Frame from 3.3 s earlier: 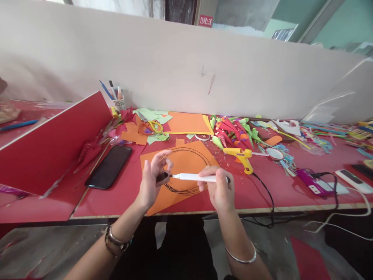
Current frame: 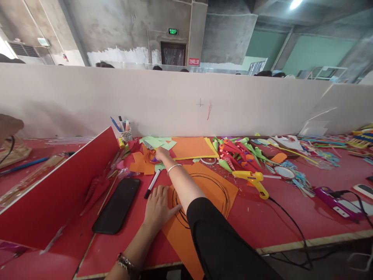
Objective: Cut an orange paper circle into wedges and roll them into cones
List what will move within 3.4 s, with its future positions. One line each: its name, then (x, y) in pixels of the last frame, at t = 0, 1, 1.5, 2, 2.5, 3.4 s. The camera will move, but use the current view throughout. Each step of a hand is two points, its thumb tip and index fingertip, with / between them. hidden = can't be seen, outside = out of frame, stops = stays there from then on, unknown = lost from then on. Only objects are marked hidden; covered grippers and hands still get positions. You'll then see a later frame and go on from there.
orange paper sheet with drawn circle: (201, 198) (171, 165) (159, 132) (154, 138) (152, 135) (160, 139)
scissors with yellow and orange handles: (152, 156) (212, 143) (216, 170) (212, 174) (213, 175) (215, 177)
left hand: (177, 203)/(169, 190) (149, 178)/(149, 180) (146, 155)/(146, 155) (141, 159)/(141, 159) (139, 159)/(140, 159) (147, 160)/(146, 159)
right hand: (155, 157)/(157, 154) (204, 145)/(206, 158) (209, 173)/(209, 176) (207, 180)/(211, 181) stops

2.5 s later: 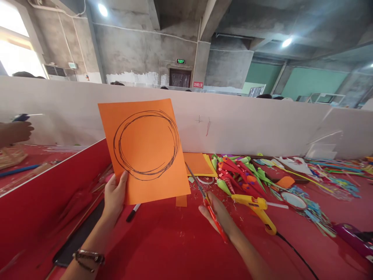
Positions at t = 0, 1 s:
orange paper sheet with drawn circle: (145, 148) (153, 152)
left hand: (126, 173)/(128, 173) (134, 174)/(134, 173)

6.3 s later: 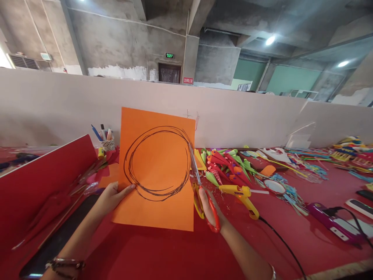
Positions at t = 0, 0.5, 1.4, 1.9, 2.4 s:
orange paper sheet with drawn circle: (157, 166) (157, 163) hidden hidden (136, 172)

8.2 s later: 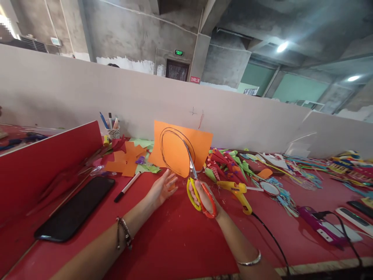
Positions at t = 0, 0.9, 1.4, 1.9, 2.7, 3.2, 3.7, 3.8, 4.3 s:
orange paper sheet with drawn circle: (178, 149) (168, 154) (164, 154) (167, 156) (160, 158) (161, 160) (154, 163) (153, 163) (157, 160)
left hand: (169, 171)/(173, 172) (149, 158)/(149, 152) (151, 162)/(153, 153) (156, 166)/(156, 157) (148, 167)/(148, 160) (148, 171)/(146, 165) (132, 151)/(136, 151) (133, 152)/(133, 150) (140, 156)/(138, 152)

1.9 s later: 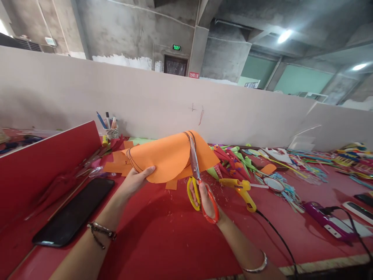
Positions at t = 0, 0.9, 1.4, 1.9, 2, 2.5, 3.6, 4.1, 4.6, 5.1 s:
orange paper sheet with drawn circle: (167, 156) (160, 158) (160, 160) (153, 163) (153, 163) (156, 159) (150, 157) (151, 159) (152, 160) (151, 163)
left hand: (155, 166)/(155, 156) (146, 168)/(147, 160) (147, 171)/(145, 166) (130, 151)/(134, 151) (130, 152)/(131, 150) (138, 157)/(136, 152) (130, 155)/(128, 149) (133, 156)/(132, 150) (133, 156)/(131, 149) (133, 158)/(131, 154)
right hand: (199, 181)/(192, 192) (199, 182)/(194, 192) (199, 181)/(196, 192) (190, 190)/(199, 196) (191, 190)/(199, 196) (198, 184)/(192, 193) (196, 191)/(191, 194) (196, 187)/(196, 198) (196, 186)/(197, 196) (194, 188)/(195, 195)

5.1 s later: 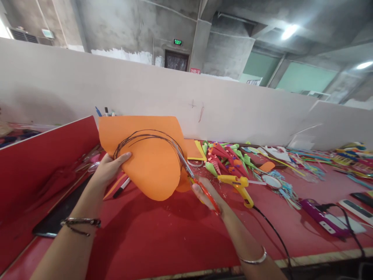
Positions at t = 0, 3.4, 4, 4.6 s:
orange paper sheet with drawn circle: (149, 159) (147, 154) (145, 161) (143, 167)
left hand: (131, 153)/(129, 149) (126, 167)/(125, 164) (123, 169)/(123, 163) (121, 170)/(123, 162)

